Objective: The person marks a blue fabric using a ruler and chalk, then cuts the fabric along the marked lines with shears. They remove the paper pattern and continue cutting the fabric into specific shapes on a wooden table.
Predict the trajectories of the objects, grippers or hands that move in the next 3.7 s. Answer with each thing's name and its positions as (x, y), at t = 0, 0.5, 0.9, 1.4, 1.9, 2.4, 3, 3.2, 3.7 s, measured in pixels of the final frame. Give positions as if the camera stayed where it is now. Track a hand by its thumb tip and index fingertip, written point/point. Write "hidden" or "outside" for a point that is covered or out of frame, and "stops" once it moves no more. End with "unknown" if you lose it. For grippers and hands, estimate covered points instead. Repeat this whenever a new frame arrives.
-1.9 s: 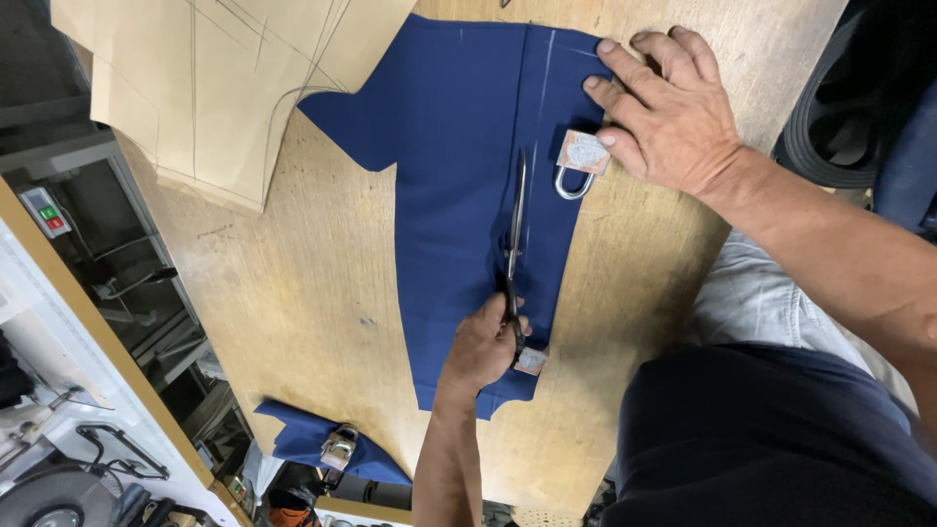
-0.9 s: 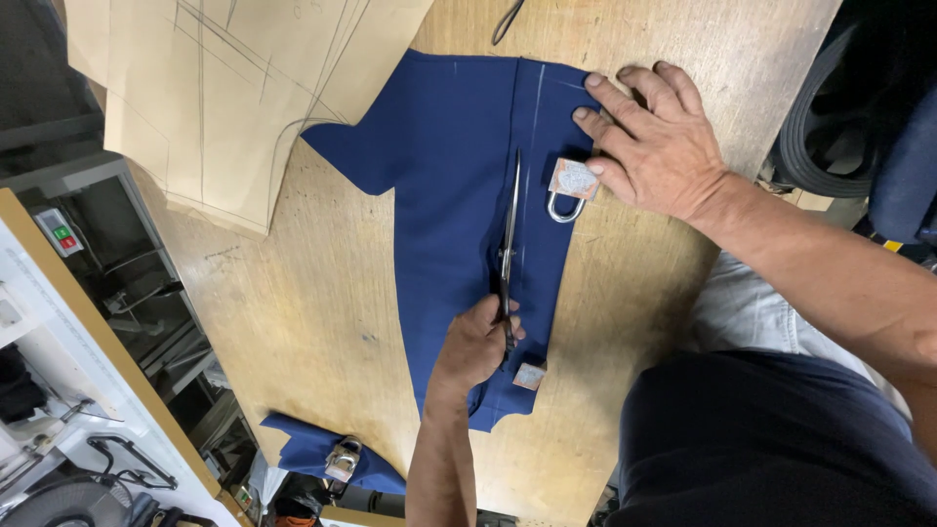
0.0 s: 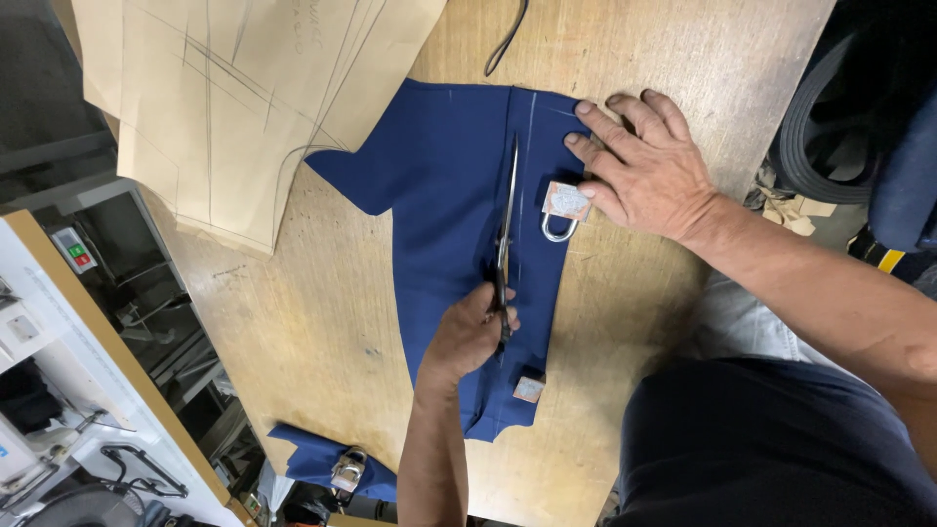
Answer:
large metal tailor's shears: (502, 246) (504, 233) (506, 217) (501, 204) (506, 347) (602, 349) (608, 328) stops
left hand: (502, 311)/(518, 303) (505, 295)/(518, 288) (513, 284)/(521, 270) (503, 266)/(516, 268) (539, 411)/(535, 389) (610, 416)/(597, 414) (564, 410)/(558, 416) (525, 431)/(508, 430) (484, 426)/(468, 422)
right hand: (577, 189)/(573, 140) (579, 190)/(575, 142) (577, 190)/(575, 140) (577, 185)/(577, 144) (643, 211)/(639, 138) (673, 284)/(667, 258) (631, 174)/(608, 145) (554, 193)/(530, 181) (520, 226)/(511, 219)

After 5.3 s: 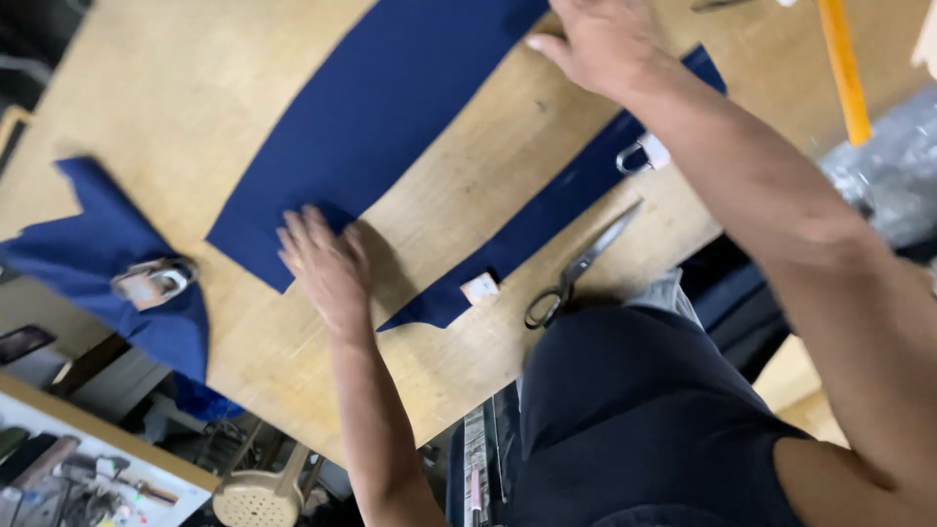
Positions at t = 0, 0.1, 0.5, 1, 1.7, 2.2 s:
large metal tailor's shears: (574, 269) (574, 269) (574, 269) (574, 269) (586, 261) (392, 196)
narrow blue fabric piece with chalk line: (549, 212) (549, 212) (549, 212) (549, 212) (553, 196) (558, 191)
padlock with silver shackle: (646, 152) (646, 152) (643, 160) (623, 87) (605, 51) hidden
small square metal weight: (480, 288) (480, 288) (488, 288) (462, 198) (448, 163) (448, 163)
left hand: (354, 233)/(311, 211) (416, 266)/(389, 235) (485, 312)/(484, 292) (473, 219)/(457, 214) (590, 285)/(574, 269) (404, 221)/(386, 211)

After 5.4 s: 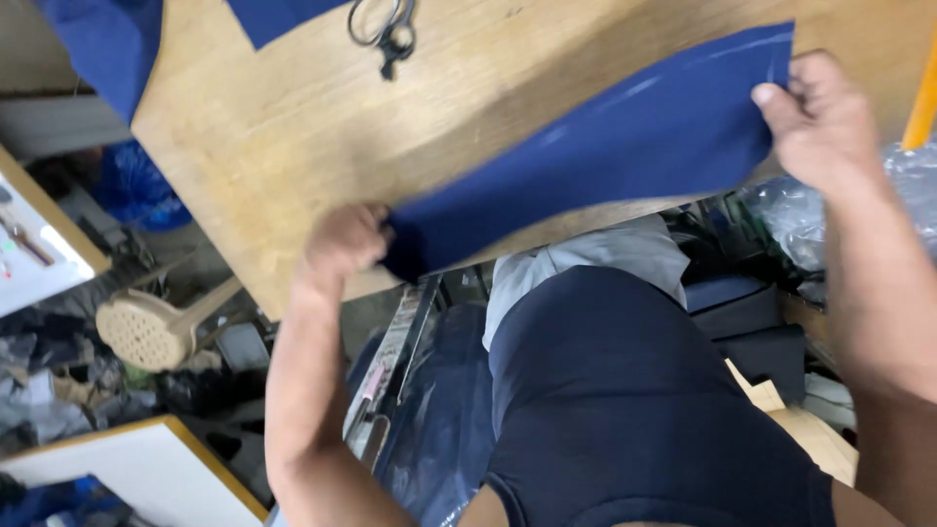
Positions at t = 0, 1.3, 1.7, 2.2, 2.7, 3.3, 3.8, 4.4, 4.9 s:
large metal tailor's shears: (392, 18) (392, 18) (392, 18) (392, 18) (392, 18) (428, 44) (449, 246) (396, 276) (379, 269)
narrow blue fabric piece with chalk line: (600, 154) (576, 119) (548, 127) (546, 127) (561, 119) (561, 125) (488, 167) stops
left hand: (387, 233)/(385, 234) (421, 231)/(386, 216) (433, 200)/(390, 182) (450, 199)/(406, 179) (415, 123)/(392, 98) (445, 71)/(437, 77) (496, 284)/(492, 280) (435, 312)/(423, 321) (408, 317)/(395, 322)
right hand: (761, 91)/(769, 83) (757, 45)/(768, 40) (760, 35)/(751, 18) (761, 113)/(758, 103) (752, 111)/(753, 102) (698, 153)/(697, 142) (494, 161)/(474, 148) (387, 179)/(348, 150) (386, 181)/(354, 146)

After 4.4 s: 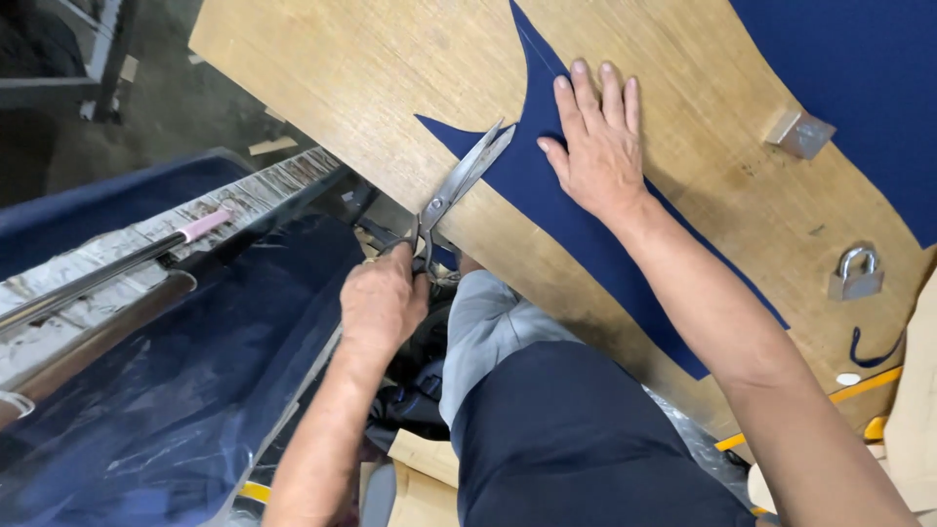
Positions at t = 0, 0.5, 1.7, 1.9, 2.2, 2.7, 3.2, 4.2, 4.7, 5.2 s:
large metal tailor's shears: (433, 214) (426, 187) (473, 191) (475, 195) (480, 196) (490, 192) (498, 188) (516, 184) (526, 175) (528, 174)
left hand: (422, 278)/(404, 274) (394, 256)/(378, 246) (458, 268)/(447, 269) (465, 270)/(452, 274) (471, 271)/(461, 276) (483, 266)/(474, 272) (490, 265)/(482, 265) (524, 255)/(514, 260) (538, 246)/(531, 251) (544, 240)/(540, 246)
right hand: (539, 138)/(560, 79) (535, 138)/(559, 78) (536, 135)/(558, 72) (536, 135)/(558, 72) (535, 137)/(558, 73) (543, 129)/(562, 69) (552, 104)/(559, 48) (552, 103)/(557, 44) (552, 103)/(559, 43) (558, 92)/(561, 35)

